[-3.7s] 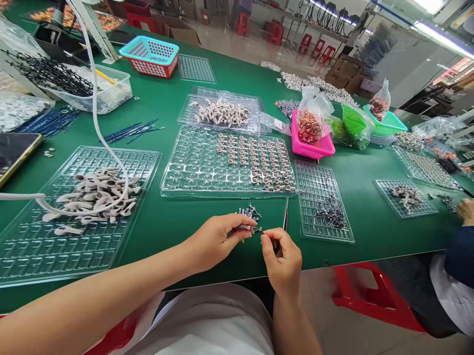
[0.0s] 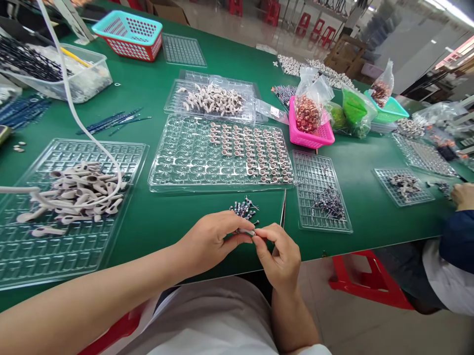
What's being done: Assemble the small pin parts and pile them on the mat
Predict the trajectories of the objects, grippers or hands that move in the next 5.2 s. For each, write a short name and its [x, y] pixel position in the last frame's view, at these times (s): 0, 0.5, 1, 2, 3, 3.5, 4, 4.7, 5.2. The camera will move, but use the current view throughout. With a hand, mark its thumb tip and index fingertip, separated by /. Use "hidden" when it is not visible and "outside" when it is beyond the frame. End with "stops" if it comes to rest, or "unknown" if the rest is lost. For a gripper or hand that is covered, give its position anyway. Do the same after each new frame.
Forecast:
beige plastic shell: hidden hidden hidden hidden hidden hidden [228, 144] [238, 212] [231, 218]
left hand: [249, 236]/[253, 231] [252, 239]/[255, 234] [250, 238]/[254, 235] [242, 231]/[246, 232] [126, 150]/[128, 148] [229, 153]/[227, 147] [232, 146]/[230, 145] [244, 217]/[244, 209] [227, 221]/[236, 220]
right hand: [256, 239]/[254, 236] [257, 241]/[255, 237] [255, 240]/[253, 236] [263, 234]/[261, 240] [258, 240]/[254, 238] [259, 239]/[253, 241] [256, 238]/[251, 240] [262, 225]/[256, 224] [262, 237]/[256, 237]

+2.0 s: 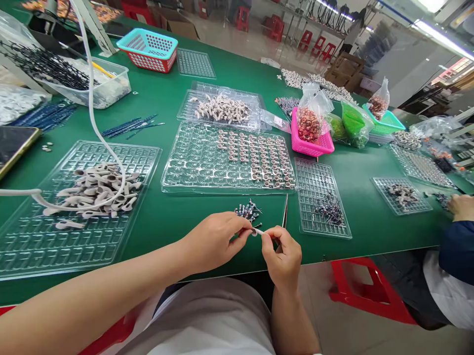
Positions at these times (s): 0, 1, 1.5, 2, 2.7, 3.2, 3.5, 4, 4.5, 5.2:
beige plastic shell: hidden hidden hidden [234, 150] [243, 213] [237, 219] [243, 227] [245, 226] [246, 229] [248, 231]
left hand: [247, 231]/[249, 232] [142, 153]/[142, 150] [234, 158]/[232, 153] [237, 152]/[235, 150] [249, 217]/[248, 211] [233, 221]/[241, 221] [253, 227]/[241, 237] [254, 229]/[242, 237] [257, 232]/[242, 237] [257, 234]/[245, 238]
right hand: [266, 235]/[263, 241] [261, 240]/[257, 238] [262, 239]/[256, 241] [259, 238]/[254, 240] [264, 227]/[259, 226] [265, 239]/[259, 237] [258, 240]/[255, 237] [259, 238]/[257, 232] [260, 240]/[258, 240] [266, 239]/[264, 240]

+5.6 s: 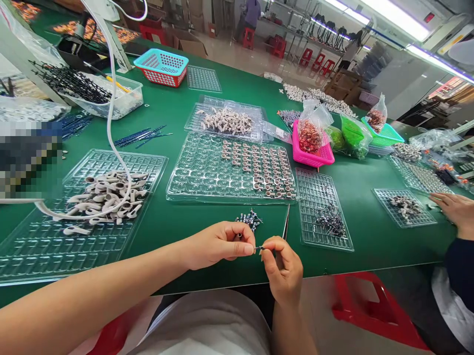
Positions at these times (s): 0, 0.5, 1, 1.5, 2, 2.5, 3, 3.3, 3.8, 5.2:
beige plastic shell: [251, 248] [243, 233] [247, 232] [247, 232] [249, 235] [251, 239] [255, 243] [255, 245] [257, 244] hidden
small dark wired pin: [259, 248] [263, 237] [262, 236] [259, 236] [257, 240] [256, 243] hidden hidden hidden hidden
left hand: [258, 249]/[249, 251] [248, 239]/[250, 241] [251, 237]/[257, 235] [253, 237]/[256, 233] [252, 240]/[252, 234] [253, 242]/[254, 239] [256, 248]/[256, 243] [254, 251]/[257, 246] [255, 256]/[258, 236] [183, 165]/[184, 161]

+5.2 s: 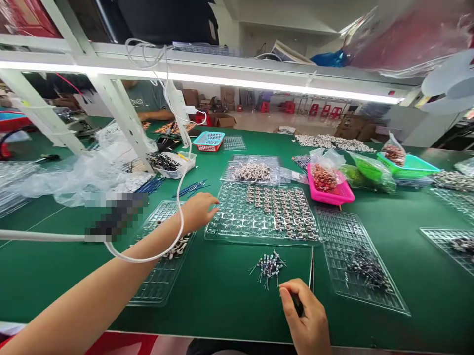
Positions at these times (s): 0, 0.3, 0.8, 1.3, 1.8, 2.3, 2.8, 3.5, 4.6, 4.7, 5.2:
beige plastic shell: hidden hidden [260, 200] [268, 244] [261, 257] [260, 265] [266, 278] [267, 277] [269, 273] [263, 270] [265, 267]
small dark wired pin: hidden hidden hidden hidden hidden [271, 286] [273, 285] [274, 287] [281, 285] [282, 282] [282, 280]
left hand: [218, 209]/[219, 205] [260, 205]/[260, 199] [264, 199]/[263, 197] [269, 244]/[263, 244] [264, 260]/[268, 258] [261, 268]/[264, 273] [273, 283]/[264, 291] [274, 280]/[264, 285] [278, 275]/[270, 283] [272, 276]/[271, 278] [273, 271]/[271, 277]
right hand: [286, 293]/[281, 295] [286, 292]/[282, 296] [285, 293]/[282, 299] [295, 286]/[288, 281] [287, 272]/[282, 274] [284, 296]/[277, 292] [282, 294]/[278, 286] [280, 294]/[277, 292] [289, 295]/[286, 295] stops

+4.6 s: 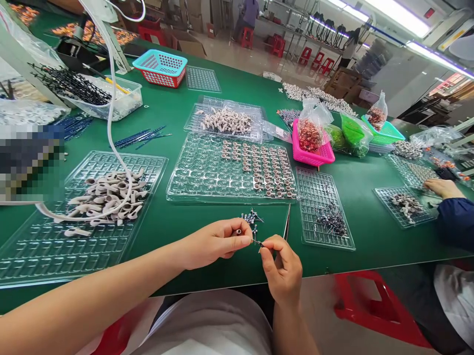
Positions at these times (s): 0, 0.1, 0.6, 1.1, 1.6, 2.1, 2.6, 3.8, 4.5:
beige plastic shell: [247, 236] [241, 233] [243, 229] [245, 233] [246, 233] [245, 233] [248, 235] [255, 243] [254, 243]
left hand: [257, 238]/[247, 244] [251, 239]/[249, 239] [251, 232]/[248, 237] [251, 236]/[253, 238] [251, 236]/[252, 238] [252, 239]/[246, 237] [247, 238]/[248, 231] [253, 250]/[255, 243] [253, 249]/[256, 245]

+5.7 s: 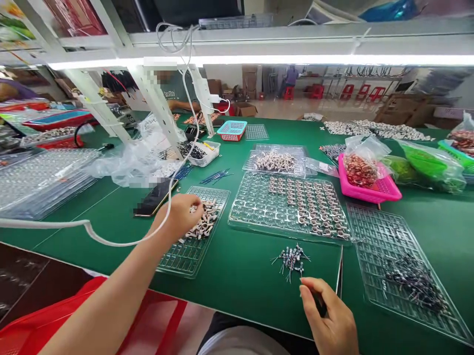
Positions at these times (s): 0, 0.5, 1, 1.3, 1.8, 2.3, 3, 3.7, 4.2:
beige plastic shell: hidden hidden hidden [292, 221] [293, 252] [290, 254] [286, 255] [294, 264] [299, 269]
left hand: [202, 205]/[201, 208] [266, 192]/[266, 187] [278, 186]/[275, 182] [294, 220]/[288, 222] [298, 251]/[297, 255] [290, 253]/[296, 252] [287, 259]/[295, 262] [305, 268]/[293, 274] [304, 272]/[294, 279]
right hand: [305, 291]/[302, 284] [305, 287]/[300, 284] [306, 289]/[301, 285] [321, 292]/[317, 285] [311, 275]/[304, 275] [310, 272]/[305, 273] [318, 280]/[309, 277] [311, 283]/[303, 271] [310, 286]/[307, 281]

